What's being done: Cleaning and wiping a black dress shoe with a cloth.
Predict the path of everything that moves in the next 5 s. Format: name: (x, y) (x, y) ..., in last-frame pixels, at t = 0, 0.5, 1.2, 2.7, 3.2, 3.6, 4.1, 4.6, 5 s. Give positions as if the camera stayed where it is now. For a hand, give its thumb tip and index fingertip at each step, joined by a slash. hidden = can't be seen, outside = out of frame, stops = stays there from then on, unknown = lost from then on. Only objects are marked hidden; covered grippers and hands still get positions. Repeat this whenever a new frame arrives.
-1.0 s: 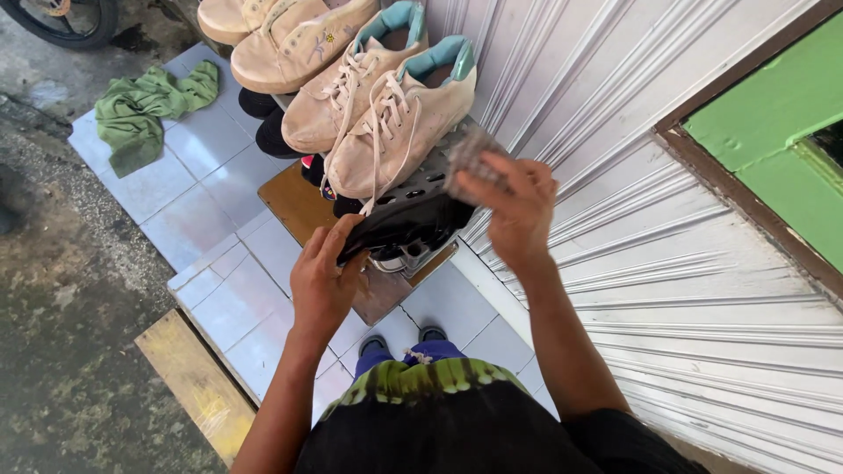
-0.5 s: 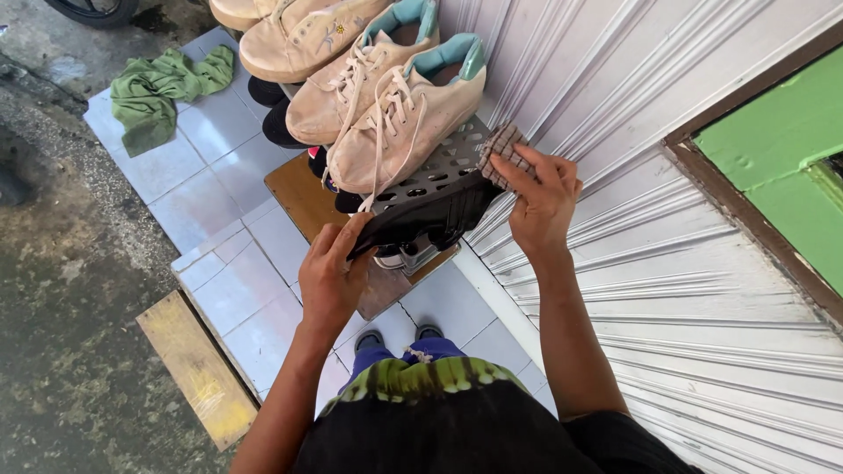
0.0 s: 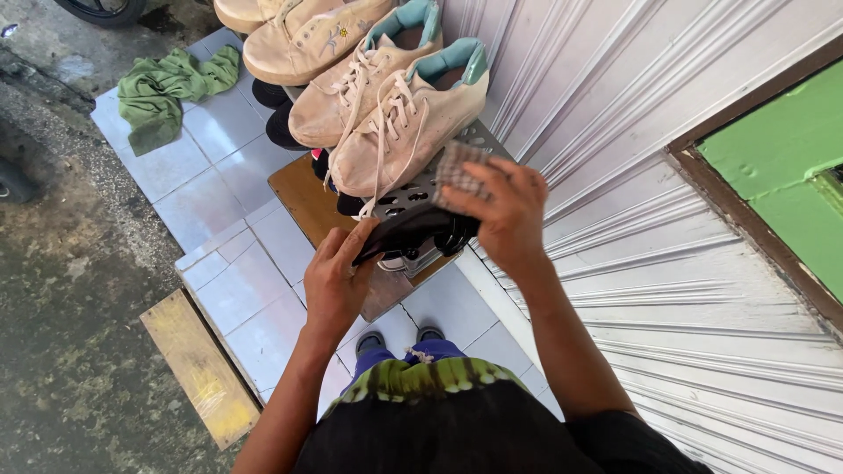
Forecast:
black buckled dress shoe: (416, 229) (434, 217) (439, 222) (444, 203) (442, 215) (436, 222) (446, 202) (431, 196) (431, 196)
checkered cloth: (461, 175) (521, 153) (523, 165) (554, 156) (558, 158) (523, 170) (529, 154) (466, 139) (483, 147)
left hand: (376, 251)/(376, 217) (377, 246)/(370, 211) (377, 248)/(368, 211) (385, 245)/(382, 224) (377, 254)/(382, 255) (375, 254)/(381, 257) (397, 227)/(392, 214) (392, 225)/(354, 190) (394, 222)/(363, 174)
right hand: (480, 194)/(451, 197) (537, 180)/(516, 155) (547, 188)/(512, 169) (576, 188)/(543, 162) (568, 186)/(535, 170) (538, 192)/(504, 181) (550, 179)/(515, 165) (439, 190)/(445, 141) (436, 206)/(439, 154)

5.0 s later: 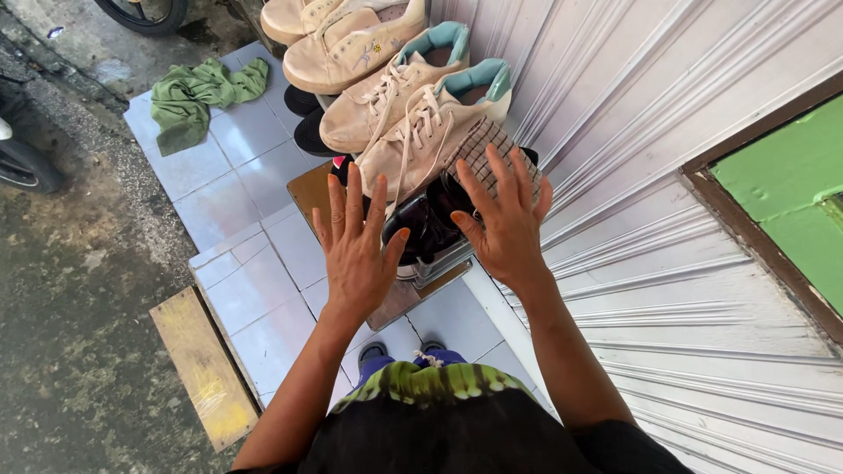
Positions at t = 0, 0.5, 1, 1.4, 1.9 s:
left hand: (409, 227)/(385, 179) (414, 233)/(408, 189) (423, 214)/(415, 170) (398, 173)/(397, 133) (370, 150)/(378, 105)
right hand: (452, 215)/(459, 166) (439, 238)/(445, 192) (453, 230)/(456, 182) (432, 198)/(443, 148) (384, 153)/(409, 104)

